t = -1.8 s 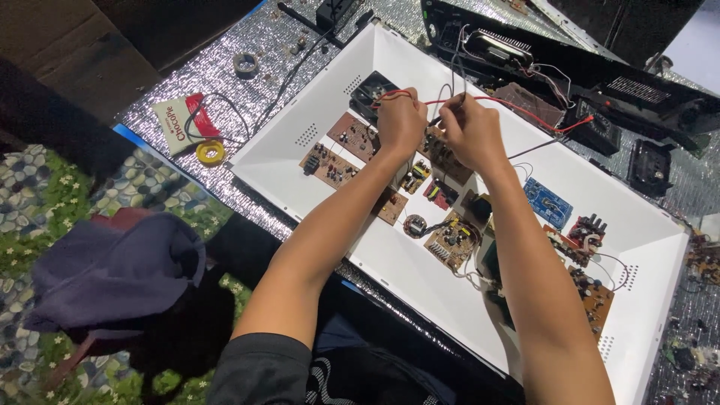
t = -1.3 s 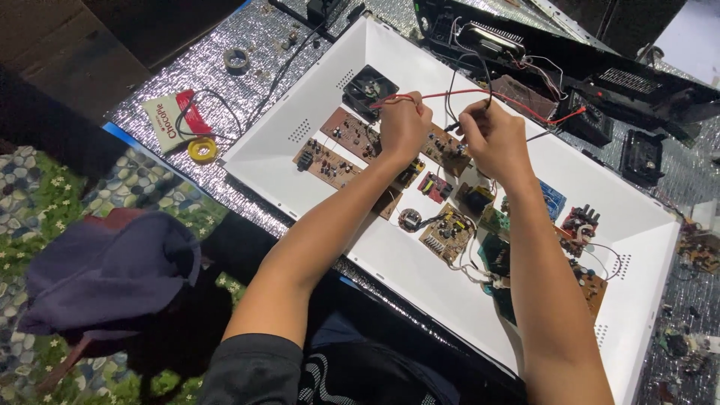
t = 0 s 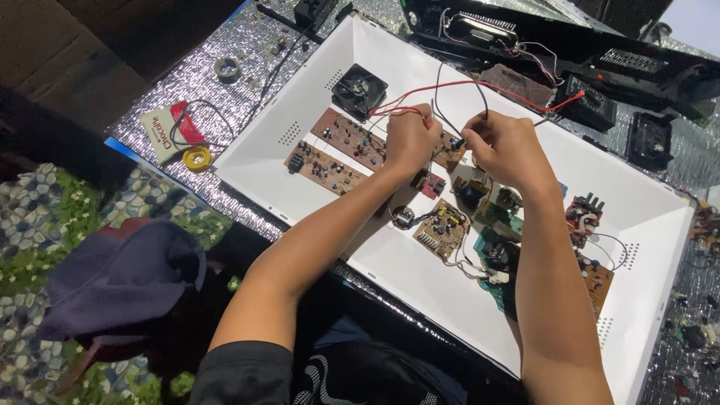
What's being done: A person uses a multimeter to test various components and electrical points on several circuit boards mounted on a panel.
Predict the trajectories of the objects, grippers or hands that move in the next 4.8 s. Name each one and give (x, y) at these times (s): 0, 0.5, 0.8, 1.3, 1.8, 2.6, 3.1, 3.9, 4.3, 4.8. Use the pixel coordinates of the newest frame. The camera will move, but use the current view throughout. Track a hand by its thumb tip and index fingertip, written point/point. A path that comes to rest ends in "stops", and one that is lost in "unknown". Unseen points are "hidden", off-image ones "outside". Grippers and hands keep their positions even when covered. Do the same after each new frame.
red multimeter probe with lead: (425, 118) (430, 122) (416, 122) (394, 124) (393, 136) (396, 150) stops
black multimeter probe with lead: (460, 142) (461, 145) (468, 144) (437, 146) (424, 155) (418, 161) stops
left hand: (432, 127)/(428, 134) (434, 127)/(431, 136) (425, 126)/(421, 136) (403, 126)/(402, 137) (402, 134)/(400, 147) (406, 148)/(403, 161) stops
right hand: (466, 134)/(466, 134) (466, 136)/(467, 135) (476, 135)/(476, 134) (445, 140)/(443, 138) (431, 148)/(432, 147) (424, 154)/(426, 154) stops

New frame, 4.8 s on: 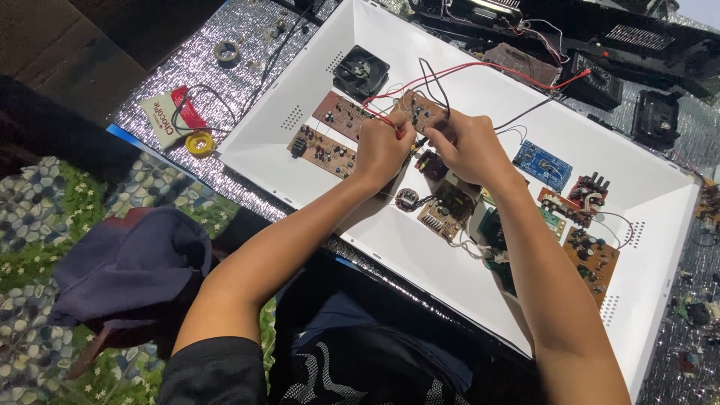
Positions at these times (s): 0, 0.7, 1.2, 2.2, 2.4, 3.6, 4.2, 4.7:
red multimeter probe with lead: (397, 130) (397, 132) (397, 131) (384, 117) (381, 118) (389, 136) stops
black multimeter probe with lead: (423, 141) (423, 142) (423, 141) (420, 127) (415, 127) (413, 147) stops
left hand: (404, 127)/(405, 140) (405, 128)/(406, 137) (406, 129)/(407, 137) (392, 113)/(388, 127) (392, 115)/(386, 129) (397, 135)/(393, 150) stops
right hand: (427, 132)/(430, 132) (428, 135)/(431, 134) (429, 132)/(433, 134) (425, 118)/(427, 115) (423, 118)/(424, 114) (412, 144)/(416, 143) stops

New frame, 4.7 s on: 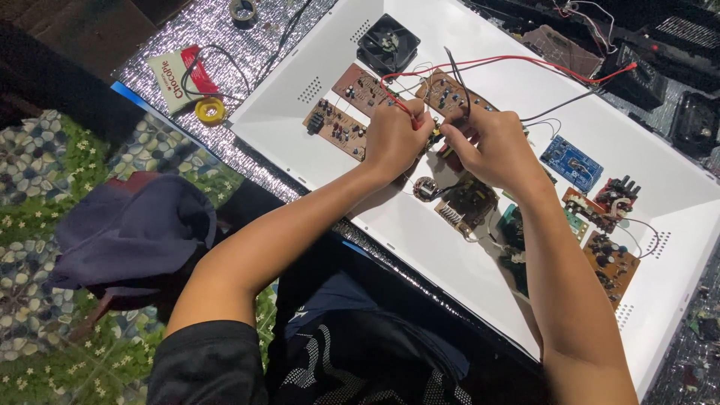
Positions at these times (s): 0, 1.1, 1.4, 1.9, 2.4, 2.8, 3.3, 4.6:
red multimeter probe with lead: (413, 120) (411, 124) (411, 123) (411, 124) (412, 122) (431, 127) (439, 127) (446, 114)
black multimeter probe with lead: (442, 135) (441, 138) (440, 138) (441, 138) (445, 137) (473, 132) (477, 155) (471, 142)
left hand: (421, 118)/(417, 135) (421, 120)/(415, 137) (421, 120)/(414, 138) (422, 121)/(414, 139) (423, 118)/(415, 135) (444, 120)/(432, 142) (452, 119)/(440, 140) (453, 116)/(451, 127)
right hand: (443, 133)/(446, 131) (441, 133)/(446, 135) (442, 133)/(446, 135) (442, 135)/(446, 135) (446, 136)/(449, 134) (484, 122)/(485, 125) (491, 144)/(490, 146) (476, 136)/(480, 133)

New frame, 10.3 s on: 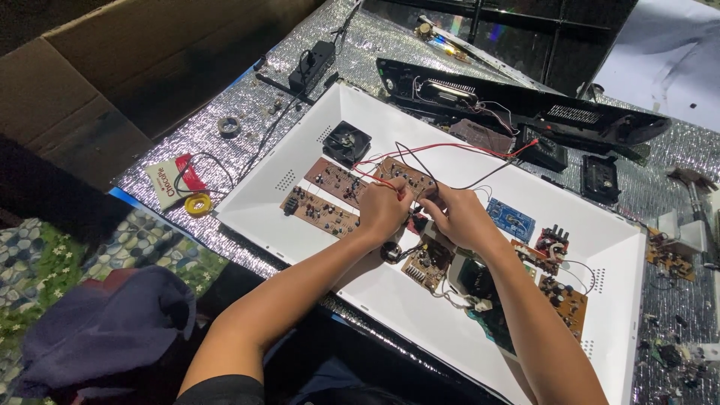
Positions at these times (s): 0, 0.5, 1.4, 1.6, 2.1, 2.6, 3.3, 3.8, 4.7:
red multimeter probe with lead: (398, 191) (396, 190) (388, 195) (389, 196) (388, 197) (388, 196) (418, 202) (429, 198) (431, 200)
black multimeter probe with lead: (419, 208) (419, 208) (419, 209) (419, 210) (418, 208) (418, 210) (472, 214) (479, 224) (468, 215)
left hand: (406, 194)/(405, 203) (409, 193)/(403, 205) (397, 194)/(393, 207) (397, 196)/(394, 208) (396, 199)/(392, 210) (398, 196)/(394, 207) (433, 197)/(426, 214) (439, 199)/(435, 212) (435, 199)/(432, 210)
right hand: (422, 202)/(425, 203) (424, 203)/(427, 204) (421, 203)/(425, 200) (421, 204)/(425, 201) (421, 204)/(425, 201) (421, 204)/(426, 201) (477, 209)/(480, 205) (486, 222)/(486, 218) (477, 206)/(476, 208)

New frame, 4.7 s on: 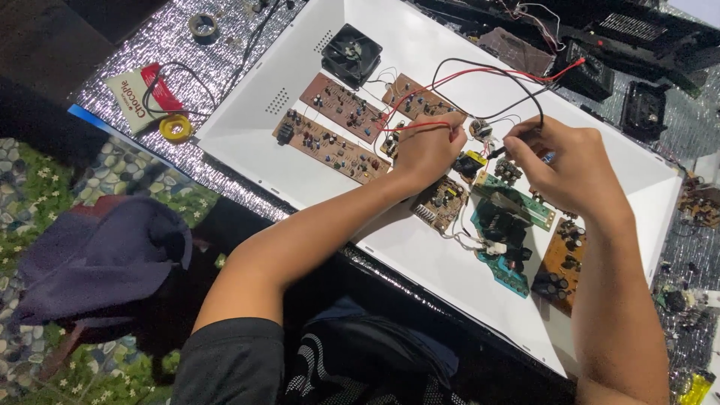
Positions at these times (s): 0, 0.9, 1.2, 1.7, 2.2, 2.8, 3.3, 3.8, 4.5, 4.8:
red multimeter probe with lead: (451, 132) (438, 156) (425, 172) (434, 182) (432, 185) (432, 188) (431, 187) (437, 199) (435, 196) (435, 188)
black multimeter probe with lead: (497, 152) (474, 193) (465, 210) (460, 215) stops
left hand: (456, 130)/(452, 144) (453, 149)/(440, 167) (443, 167)/(429, 184) (450, 179)/(437, 194) (448, 179)/(433, 197) (446, 181)/(435, 198) (444, 182)/(434, 198) (457, 192)/(442, 208) (456, 192)/(440, 204) (455, 183)/(440, 200)
right hand: (511, 141)/(509, 143) (489, 189)/(483, 188) (476, 207)/(475, 201) (471, 212)/(472, 210) (469, 213)/(471, 209) (466, 209)/(469, 205) stops

